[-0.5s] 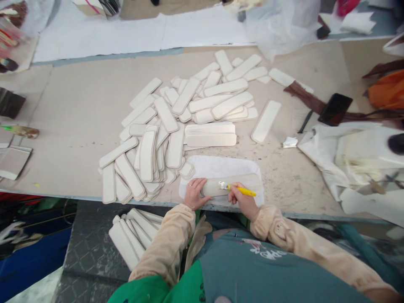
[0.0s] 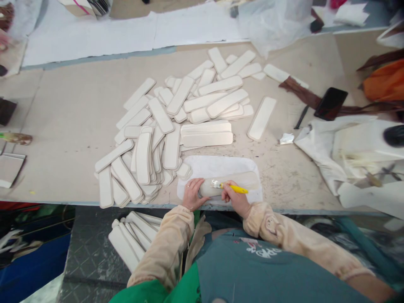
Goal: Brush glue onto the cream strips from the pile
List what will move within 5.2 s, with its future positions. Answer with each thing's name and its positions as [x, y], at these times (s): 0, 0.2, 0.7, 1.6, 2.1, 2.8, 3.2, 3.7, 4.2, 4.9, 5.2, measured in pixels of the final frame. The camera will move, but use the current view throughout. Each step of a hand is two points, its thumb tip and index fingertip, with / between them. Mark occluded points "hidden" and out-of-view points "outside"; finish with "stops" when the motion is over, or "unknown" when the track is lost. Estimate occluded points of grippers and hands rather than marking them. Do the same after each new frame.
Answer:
yellow-handled glue brush: [232, 188] [231, 190] [268, 189] [239, 195] [244, 201] [292, 207] [299, 214] [297, 212] [299, 214] [301, 213] [312, 204]
cream strip: [207, 140] [207, 140] [207, 140] [207, 140] [207, 140] [207, 140] [207, 140] [207, 140] [207, 140] [212, 141] [224, 156]
left hand: [211, 199]/[205, 181] [211, 199]/[205, 181] [210, 198]/[205, 180] [209, 198]/[205, 181] [210, 199]/[205, 180] [205, 157]/[207, 150] [209, 145]/[211, 139] [209, 144]/[211, 142] [207, 142]/[208, 142] [210, 141]/[210, 141] [217, 159]/[220, 161]
right hand: [225, 185]/[224, 190] [225, 187]/[224, 192] [261, 185]/[258, 189] [232, 193]/[231, 198] [239, 201]/[238, 203] [283, 205]/[277, 206] [291, 212]/[286, 210] [288, 210]/[283, 209] [289, 212]/[285, 211] [292, 212]/[287, 210] [293, 205]/[297, 199]

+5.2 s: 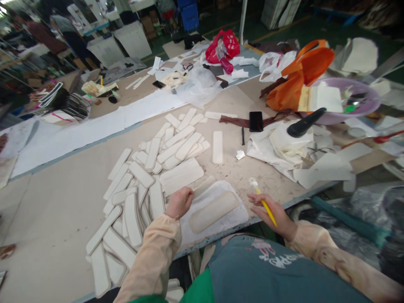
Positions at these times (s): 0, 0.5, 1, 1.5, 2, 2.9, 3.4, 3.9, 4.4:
yellow-handled glue brush: [264, 203] [258, 214] [243, 201] [238, 198] [238, 199] [238, 196] [214, 217] [241, 198] [237, 196]
cream strip: [198, 189] [229, 236] [215, 214] [214, 212] stops
left hand: [191, 195]/[193, 195] [222, 248]/[220, 245] [192, 228]/[190, 226] [192, 223]/[190, 221] [193, 223]/[190, 222] [193, 223]/[191, 220] stops
right hand: [253, 209]/[255, 203] [248, 218]/[253, 219] [235, 205]/[240, 203] [233, 201]/[235, 201] [233, 201]/[234, 200] [234, 199]/[233, 197] [213, 230]/[211, 220] [235, 202]/[234, 197] [232, 200]/[232, 194]

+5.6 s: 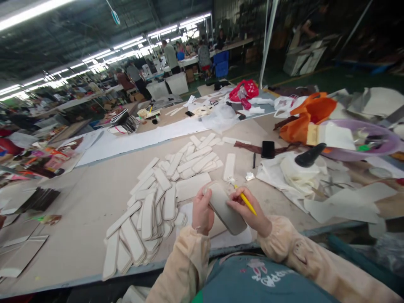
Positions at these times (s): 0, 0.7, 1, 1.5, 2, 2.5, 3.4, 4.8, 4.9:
yellow-handled glue brush: [244, 199] [248, 195] [253, 202] [261, 206] [255, 207] [249, 207] [238, 197] [229, 189] [229, 187]
beige rounded backing strip: [226, 208] [231, 207] [219, 198] [220, 199] [217, 199] [216, 197] [218, 196] [210, 186] [212, 183]
cream strip: [226, 208] [231, 207] [219, 198] [220, 198] [218, 199] [217, 197] [219, 197] [211, 187] [212, 184]
left hand: [212, 189]/[214, 184] [223, 187]/[222, 186] [197, 182]/[199, 177] [195, 180]/[195, 176] [191, 180]/[193, 176] [190, 174]/[192, 173] [212, 180]/[216, 182] [201, 169]/[202, 171] [205, 169]/[206, 171]
right hand: [230, 203]/[237, 198] [237, 199]/[241, 195] [241, 209]/[245, 203] [246, 214]/[252, 208] [241, 216]/[246, 209] [237, 214]/[243, 210] [226, 201]/[234, 200] [220, 192]/[225, 192] [220, 190]/[226, 190]

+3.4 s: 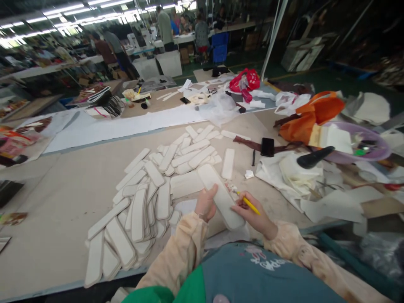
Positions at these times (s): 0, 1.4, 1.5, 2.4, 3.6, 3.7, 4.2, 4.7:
yellow-handled glue brush: [247, 201] [233, 189] [233, 187] [242, 174] [247, 228] [240, 228] [233, 226] [263, 228]
beige rounded backing strip: [220, 197] [211, 186] [212, 183] hidden [199, 158] stops
cream strip: [220, 197] [211, 186] [212, 183] hidden [199, 158] stops
left hand: [219, 182]/[221, 183] [202, 166]/[202, 168] [207, 166]/[206, 168] unknown
right hand: [233, 206]/[241, 204] [222, 193]/[228, 192] [223, 190]/[229, 190] [232, 176]/[237, 175] [243, 231]/[238, 228] [235, 229]/[231, 228] [228, 228]/[225, 227] [257, 228]/[254, 226]

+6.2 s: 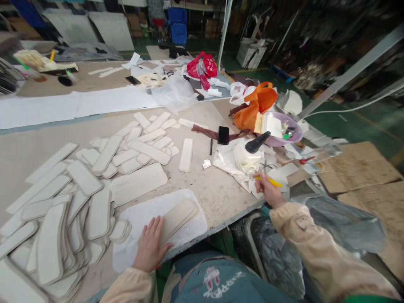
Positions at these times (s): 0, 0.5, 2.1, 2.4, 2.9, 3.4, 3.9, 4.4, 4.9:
yellow-handled glue brush: [270, 180] [263, 169] [260, 198] [189, 231] [155, 238] [188, 215] [172, 233] [169, 236] [203, 211]
left hand: [168, 241]/[164, 219] [177, 227]/[178, 208] [152, 256]/[139, 232] [155, 253]/[142, 232] [152, 252]/[142, 234] stops
right hand: [261, 174]/[255, 177] [257, 165]/[255, 169] [252, 197]/[249, 196] [183, 230]/[181, 236] [148, 241]/[150, 245] [182, 214]/[182, 218] [165, 233]/[166, 237] [161, 236]/[162, 241] [196, 210]/[196, 214]

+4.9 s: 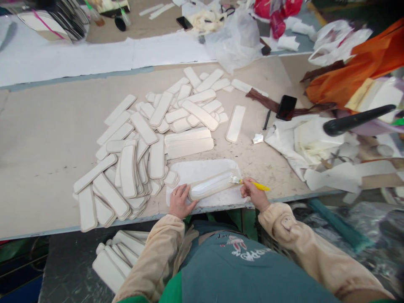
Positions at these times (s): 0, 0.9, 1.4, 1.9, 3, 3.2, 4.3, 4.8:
yellow-handled glue brush: [252, 183] [243, 187] [214, 190] [253, 199] [271, 209] [278, 199] [240, 176] [238, 175]
cream strip: [191, 148] [191, 148] [191, 148] [191, 148] [194, 148] [193, 161] [212, 185] [211, 185]
left hand: [196, 201]/[191, 186] [197, 201]/[190, 186] [197, 203]/[190, 187] [185, 188]/[184, 179] [185, 157]/[186, 152] [194, 168]/[197, 162] [190, 193]/[187, 192] [191, 193]/[186, 190]
right hand: [244, 181]/[243, 184] [237, 183]/[235, 187] [207, 189]/[207, 193] [244, 195]/[240, 197] [262, 204]/[258, 203] [264, 198]/[266, 193] [229, 177]/[235, 174] [228, 176]/[233, 173]

